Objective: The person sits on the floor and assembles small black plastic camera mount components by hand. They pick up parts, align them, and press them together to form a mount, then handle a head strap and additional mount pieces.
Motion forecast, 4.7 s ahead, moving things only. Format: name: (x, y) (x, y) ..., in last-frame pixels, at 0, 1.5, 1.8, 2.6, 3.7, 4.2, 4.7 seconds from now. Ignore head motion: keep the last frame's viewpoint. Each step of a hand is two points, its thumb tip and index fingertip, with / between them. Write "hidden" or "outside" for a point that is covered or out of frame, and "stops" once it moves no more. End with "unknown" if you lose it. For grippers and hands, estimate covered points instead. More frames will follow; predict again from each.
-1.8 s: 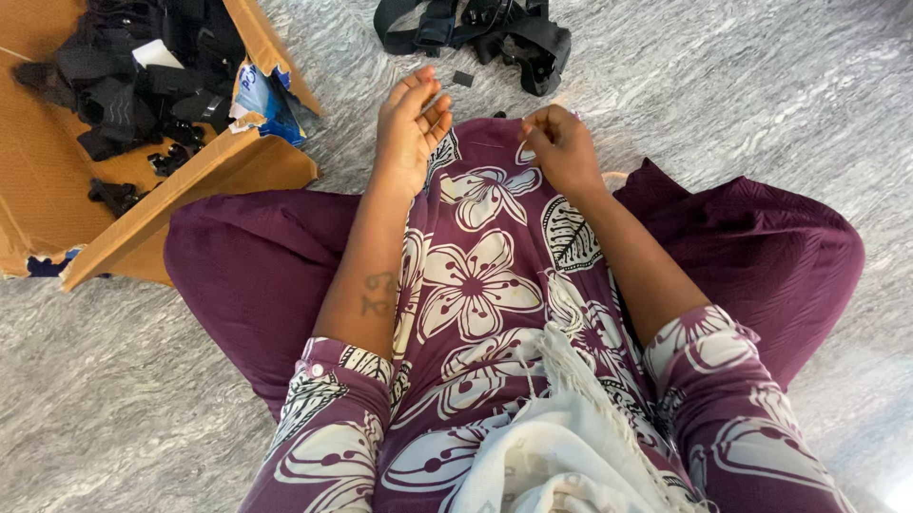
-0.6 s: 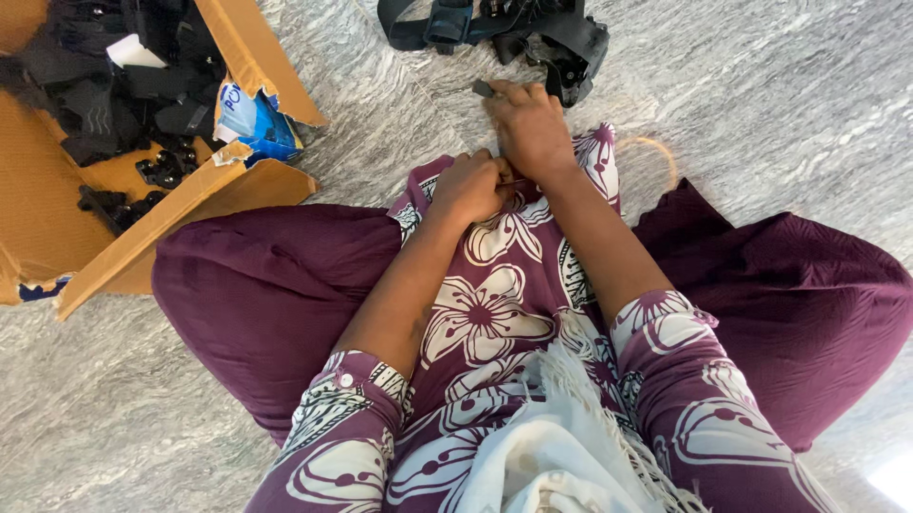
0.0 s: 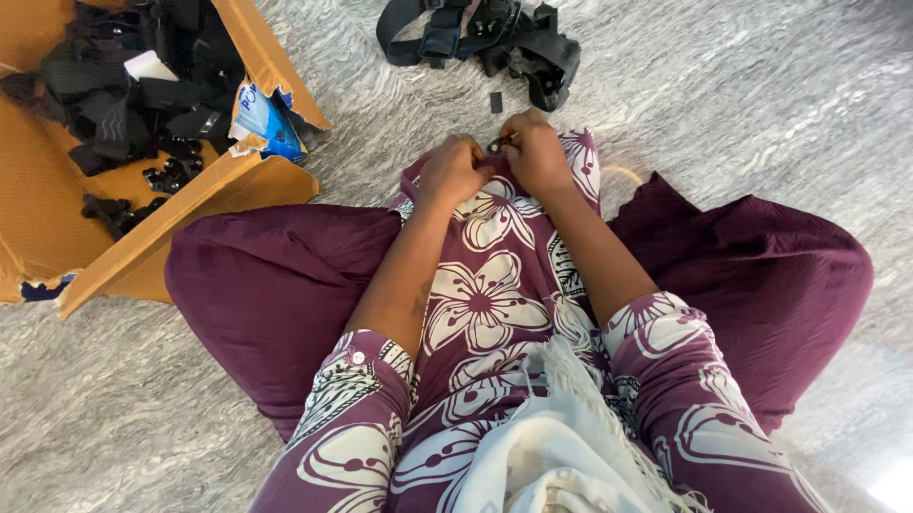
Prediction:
small black mount adapter with silver screw: (498, 144) (507, 140) (508, 140) (503, 137) (502, 144) (480, 109) (351, 139)
left hand: (490, 173)/(477, 156) (470, 155)/(481, 133) (469, 154)/(483, 141) (489, 150)/(489, 123) (500, 154)/(500, 138) (487, 125)/(477, 122) (416, 89)/(429, 84)
right hand: (510, 146)/(504, 131) (516, 145)/(518, 132) (517, 147)/(519, 133) (512, 147)/(515, 134) (518, 149)/(519, 140) (527, 137)/(522, 133) (523, 140)/(523, 132)

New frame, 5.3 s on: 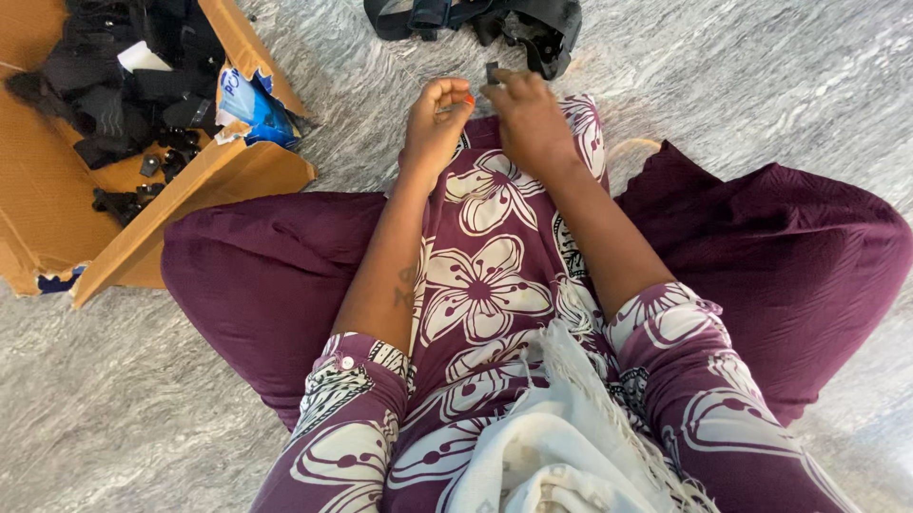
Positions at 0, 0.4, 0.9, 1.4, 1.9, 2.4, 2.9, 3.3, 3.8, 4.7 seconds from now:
small flat black rectangular piece: (492, 73) (492, 80) (474, 117) (474, 118) (343, 24) hidden hidden hidden hidden hidden
black elastic head strap with mount plate: (542, 26) (542, 26) (542, 26) (542, 26) (532, 28) (538, 27) (485, 108) (456, 98) (459, 103) (482, 95)
left hand: (469, 103)/(466, 84) (486, 124)/(481, 102) (476, 131)/(477, 99) (478, 129)/(477, 92) (322, 38)/(331, 22) (364, 46)/(375, 34) (444, 88)/(469, 97) (442, 101)/(440, 61) (388, 64)/(409, 19) (460, 88)/(460, 81)
right hand: (510, 118)/(488, 88) (497, 120)/(486, 87) (498, 139)/(495, 123) (494, 122)/(489, 109) (517, 102)/(512, 74) (515, 97)/(517, 77) (451, 187)/(441, 167) (481, 133)/(477, 107) (461, 150)/(468, 121) (490, 107)/(492, 115)

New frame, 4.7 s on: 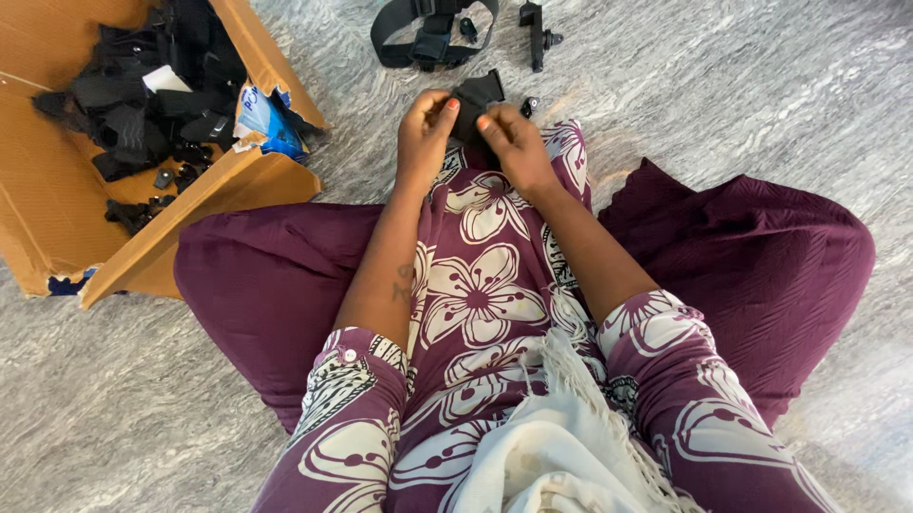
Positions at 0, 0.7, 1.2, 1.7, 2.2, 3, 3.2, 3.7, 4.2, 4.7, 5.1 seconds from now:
black elastic head strap with mount plate: (475, 111) (461, 121) (466, 118) (472, 116) (478, 108) (456, 118) (454, 116) (449, 116) (453, 114) (451, 114) (459, 130)
left hand: (455, 105)/(454, 99) (445, 105)/(440, 111) (448, 99)/(442, 101) (446, 99)/(438, 111) (445, 100)/(437, 114) (437, 96)/(426, 85) (430, 94)/(417, 84) (423, 92)/(420, 85) (443, 99)/(414, 79) (434, 99)/(394, 78) (459, 106)/(414, 69)
right hand: (482, 122)/(485, 130) (481, 133)/(481, 128) (471, 142)/(484, 146) (493, 115)/(491, 131) (499, 112)/(493, 118) (468, 136)/(479, 150) (466, 138)/(478, 149) (464, 148)/(463, 152) (471, 141)/(469, 148) (470, 143)/(477, 153) (478, 130)/(472, 141)

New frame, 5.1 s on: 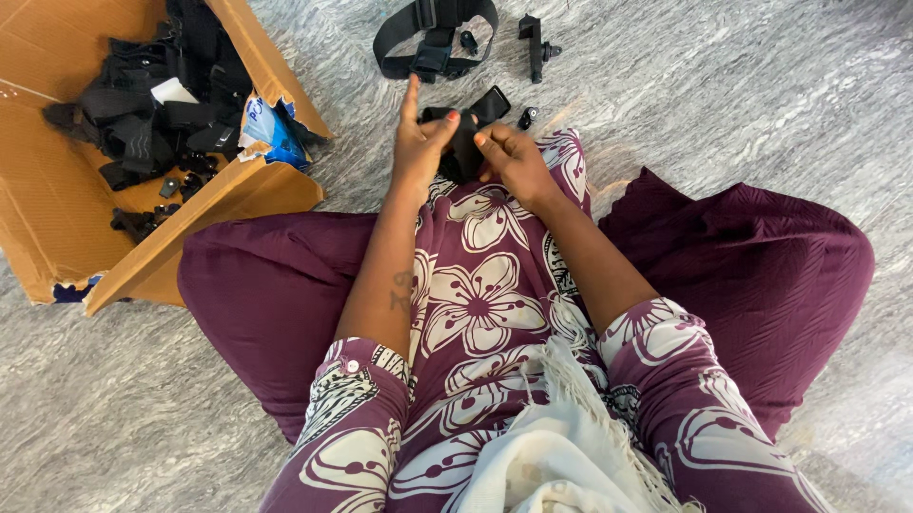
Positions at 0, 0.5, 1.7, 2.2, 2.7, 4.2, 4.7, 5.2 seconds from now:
small black mount adapter with thumb screw: (528, 117) (528, 117) (528, 117) (528, 117) (528, 117) hidden (491, 139) (478, 145)
left hand: (459, 114)/(414, 77) (421, 97)/(383, 68) (421, 97)/(392, 58) (473, 137)/(437, 77) (457, 113)/(427, 71) (463, 135)/(445, 101) (466, 157)/(465, 122) (467, 155)/(473, 133)
right hand: (478, 138)/(472, 148) (466, 153)/(473, 162) (464, 153)/(474, 164) (489, 128)/(487, 129) (474, 144)/(476, 137) (517, 146)/(527, 89) (488, 149)/(485, 126) (489, 158)/(487, 126)

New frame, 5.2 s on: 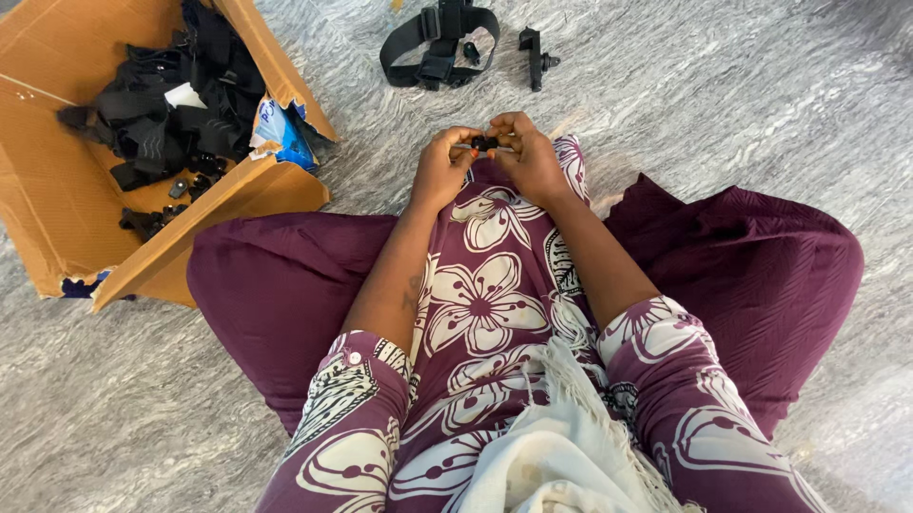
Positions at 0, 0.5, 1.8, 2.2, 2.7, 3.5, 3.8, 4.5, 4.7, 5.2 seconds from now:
left hand: (472, 154)/(478, 133) (480, 147)/(486, 118) (480, 144)/(487, 132) (486, 144)/(481, 132) (484, 139)/(471, 128) (484, 148)/(480, 139) (487, 146)/(472, 139) (475, 134)/(482, 132) stops
right hand: (494, 157)/(493, 125) (498, 137)/(493, 129) (499, 142)/(497, 131) (500, 138)/(495, 129) (499, 141)/(496, 130) (503, 147)/(499, 136) (500, 145)/(500, 135) (501, 139)/(501, 132) (497, 145)/(502, 137) (498, 135)/(502, 133)

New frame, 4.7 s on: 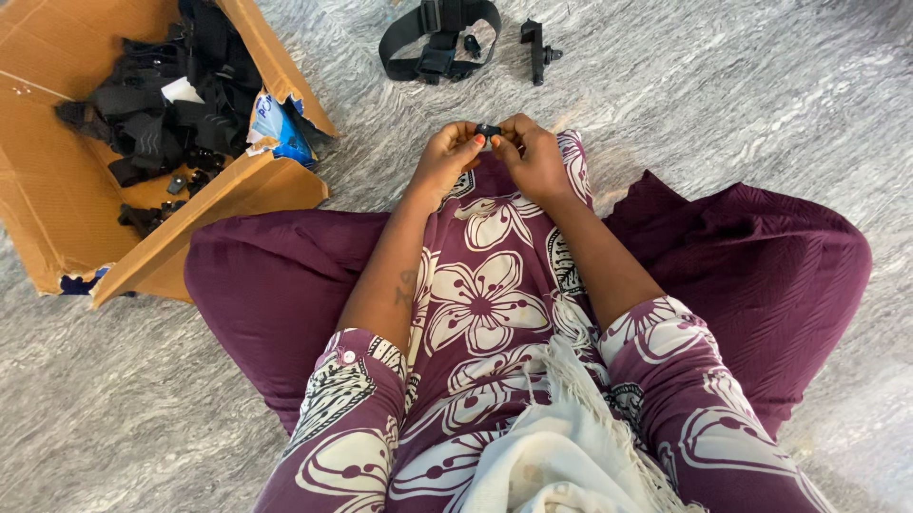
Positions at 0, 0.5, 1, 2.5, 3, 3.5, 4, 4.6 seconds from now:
left hand: (481, 137)/(481, 134) (474, 134)/(477, 118) (482, 133)/(485, 126) (482, 140)/(474, 129) (469, 129)/(479, 131) (481, 134)/(473, 127) (467, 125)/(479, 123) (481, 136)/(476, 127)

